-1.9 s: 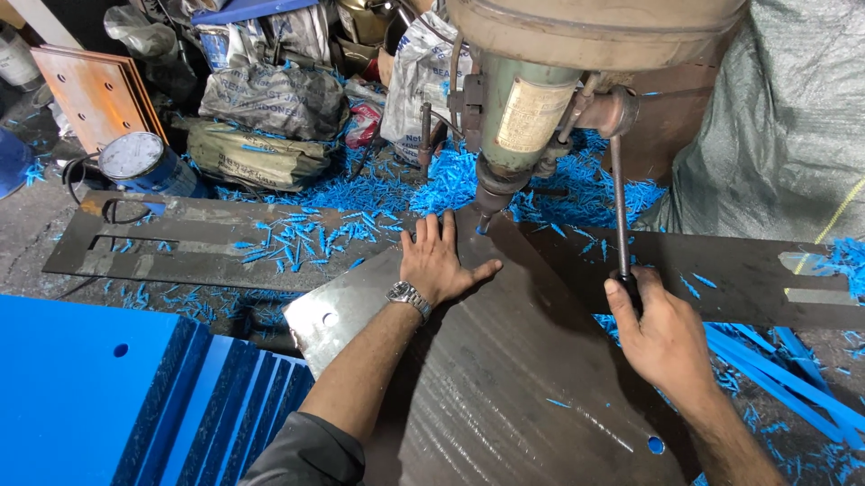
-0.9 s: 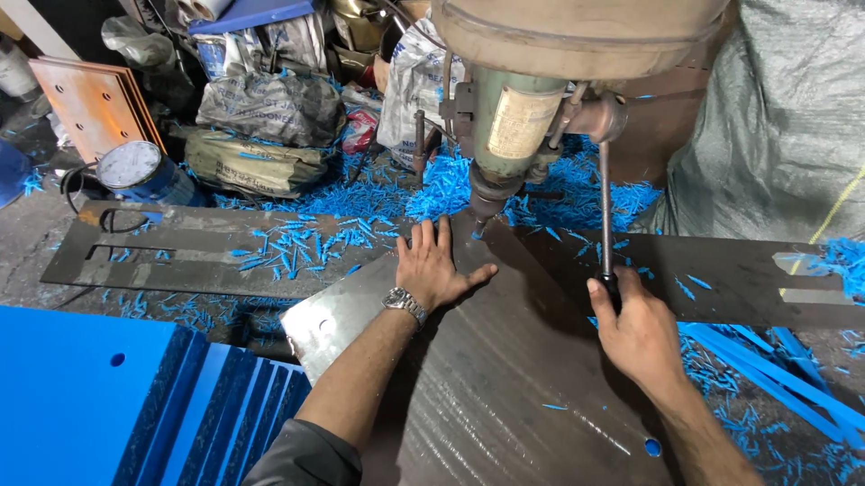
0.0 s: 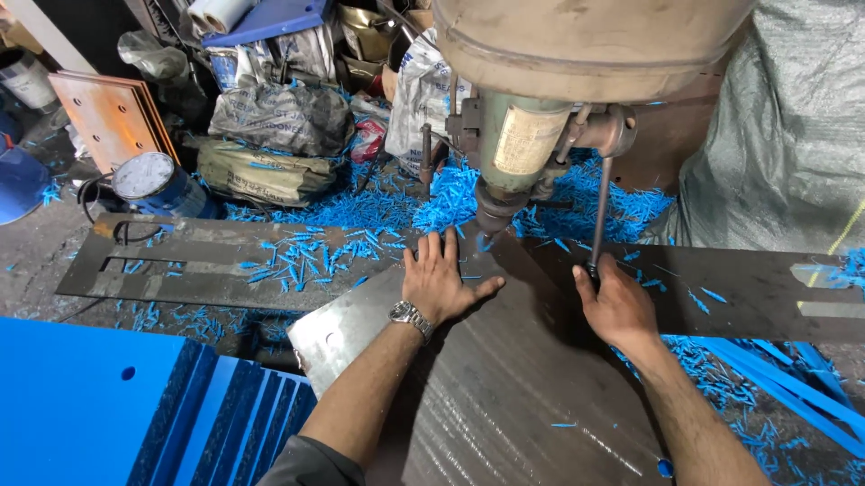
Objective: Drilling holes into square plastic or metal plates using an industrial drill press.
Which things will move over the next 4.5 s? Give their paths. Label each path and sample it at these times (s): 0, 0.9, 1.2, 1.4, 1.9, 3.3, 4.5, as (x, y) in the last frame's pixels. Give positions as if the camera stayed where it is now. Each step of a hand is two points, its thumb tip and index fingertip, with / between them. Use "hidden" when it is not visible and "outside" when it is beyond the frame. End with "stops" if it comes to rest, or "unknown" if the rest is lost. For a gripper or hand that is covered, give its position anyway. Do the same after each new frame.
square metal plate with corner holes: (497, 394) (490, 377) (487, 366) (485, 362) (481, 355) (487, 328) (480, 414)
drill press feed lever with black knob: (600, 219) (587, 192) (583, 190) (583, 185) (585, 177) hidden (738, 71)
left hand: (502, 286)/(445, 227) (502, 280)/(445, 222) (501, 278)/(444, 219) (499, 277)/(443, 218) (498, 277)/(442, 219) (501, 273)/(443, 220) (397, 230)/(370, 216)
right hand: (577, 272)/(600, 275) (557, 223)/(577, 215) (555, 209)/(575, 200) (554, 198)/(575, 186) (563, 196)/(576, 171) (540, 146)/(548, 124) (489, 419)/(492, 376)

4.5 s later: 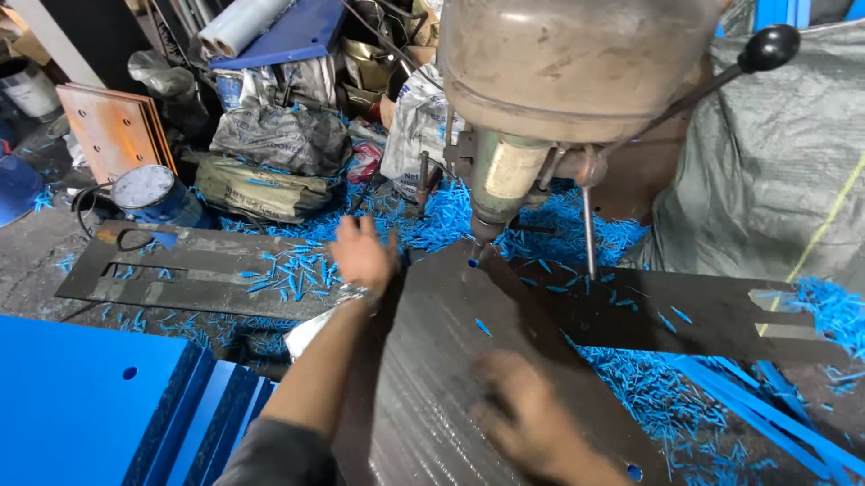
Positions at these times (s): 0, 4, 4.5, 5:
square metal plate with corner holes: (473, 398) (478, 421) stops
drill press feed lever with black knob: (692, 97) (692, 97) (692, 114) (680, 226)
left hand: (398, 234)/(373, 221) (505, 314)/(436, 267) stops
right hand: (482, 402)/(485, 364) (682, 426)/(696, 423) (796, 86)/(771, 123) (729, 282)/(769, 292)

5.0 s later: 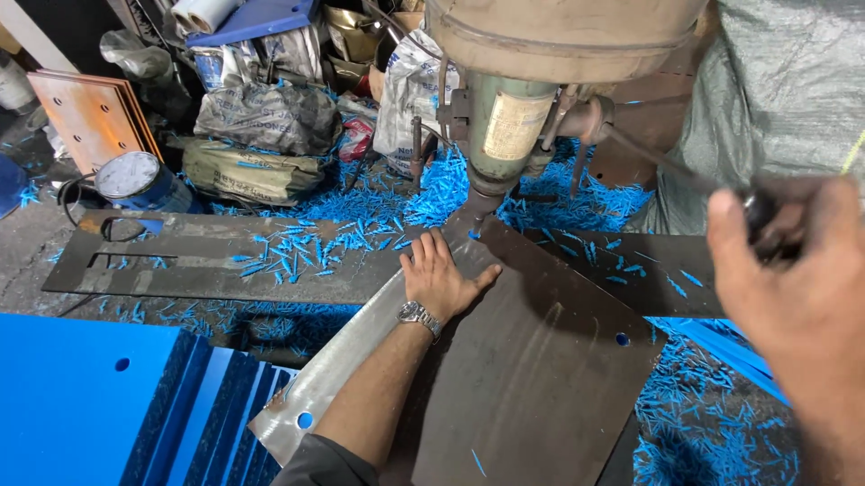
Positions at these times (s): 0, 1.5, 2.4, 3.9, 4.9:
square metal plate with corner holes: (473, 375) (475, 380) (477, 379) (477, 373) (477, 346)
drill press feed lever with black knob: (676, 167) (620, 212) (607, 216) (585, 206) (574, 180)
right hand: (725, 213)/(765, 222) (625, 287)/(664, 288) (602, 288)/(630, 280) (564, 259)/(594, 249) (544, 198)/(575, 189)

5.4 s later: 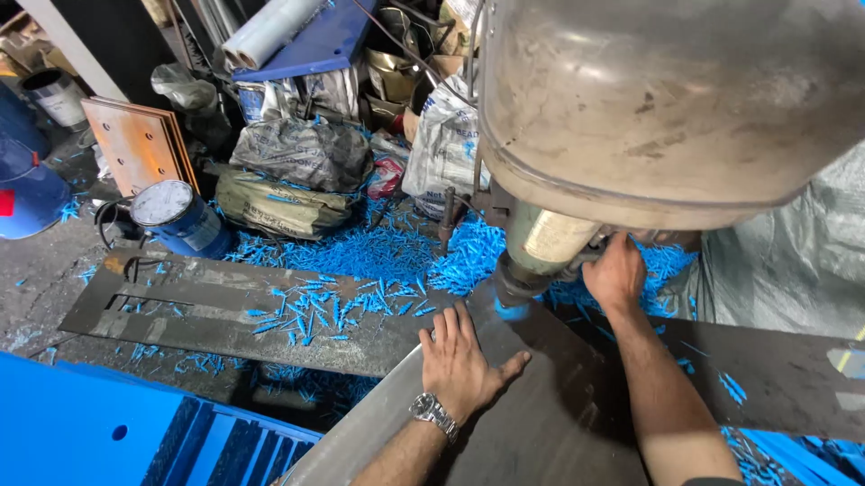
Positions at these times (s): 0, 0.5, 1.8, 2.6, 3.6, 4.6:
square metal plate with corner holes: (497, 439) (497, 430) (496, 462) (488, 485) (477, 465) (480, 476)
drill press feed lever with black knob: hidden hidden (795, 238) (762, 153) stops
left hand: (528, 357)/(456, 301) (528, 356)/(455, 302) (529, 367)/(456, 307) (399, 291)/(392, 285) (375, 388)/(367, 388) (379, 399)/(366, 392)
right hand: (588, 252)/(611, 237) (584, 212)/(602, 192) (847, 270)/(776, 271) (502, 468)/(496, 423) (548, 298)/(551, 281) (617, 321)/(638, 317)

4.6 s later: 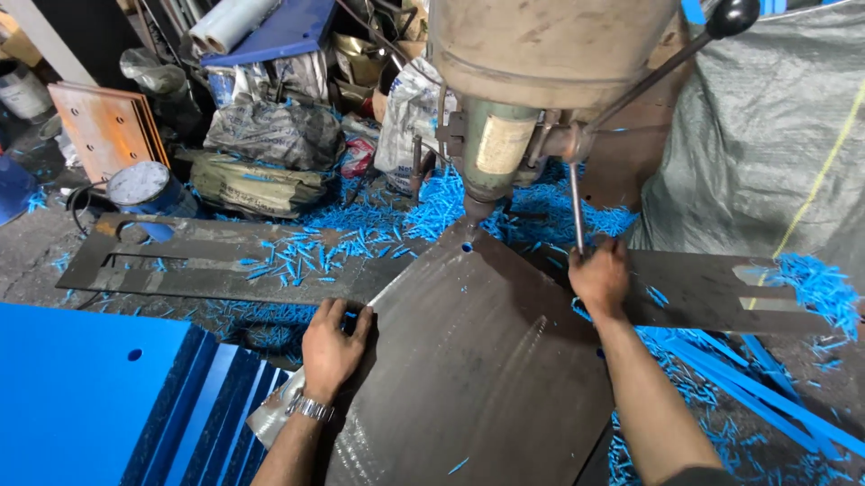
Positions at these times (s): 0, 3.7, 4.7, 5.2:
square metal plate with corner holes: (459, 381) (487, 405) stops
drill press feed lever with black knob: (657, 74) (657, 74) (645, 220) (628, 242)
left hand: (369, 312)/(357, 310) (482, 306)/(425, 246) stops

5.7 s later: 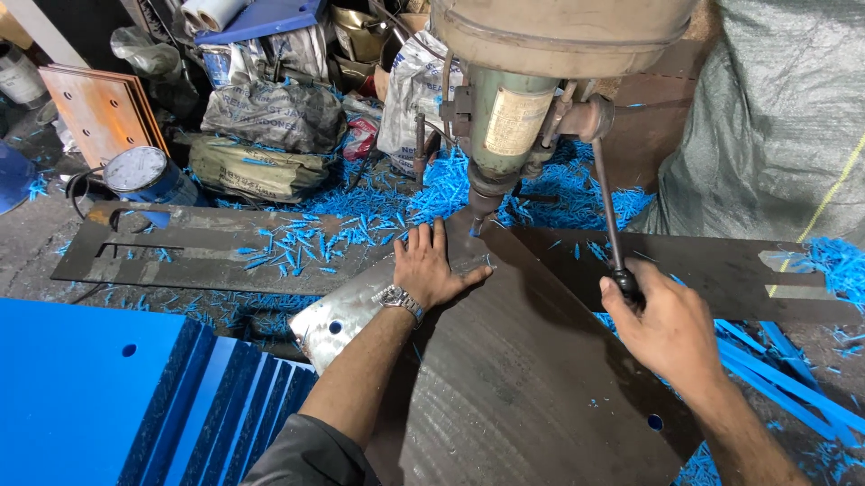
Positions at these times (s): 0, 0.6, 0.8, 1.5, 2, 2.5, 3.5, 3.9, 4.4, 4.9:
square metal plate with corner holes: (495, 373) (494, 372) (494, 372) (495, 375) (495, 375) (496, 372) (493, 346) (486, 344) (481, 344) (482, 335)
drill press feed lever with black knob: (608, 209) (605, 210) (601, 209) (598, 214) (594, 213) (588, 211) (576, 192) (570, 184) (567, 179) hidden
right hand: (604, 286)/(625, 269) (600, 286)/(618, 269) (595, 285)/(617, 265) (587, 284)/(611, 264) (579, 279)/(602, 265) (569, 267)/(593, 258) (552, 218)/(573, 226) (545, 195)/(565, 200) (546, 190)/(569, 169) (536, 176)/(552, 151)

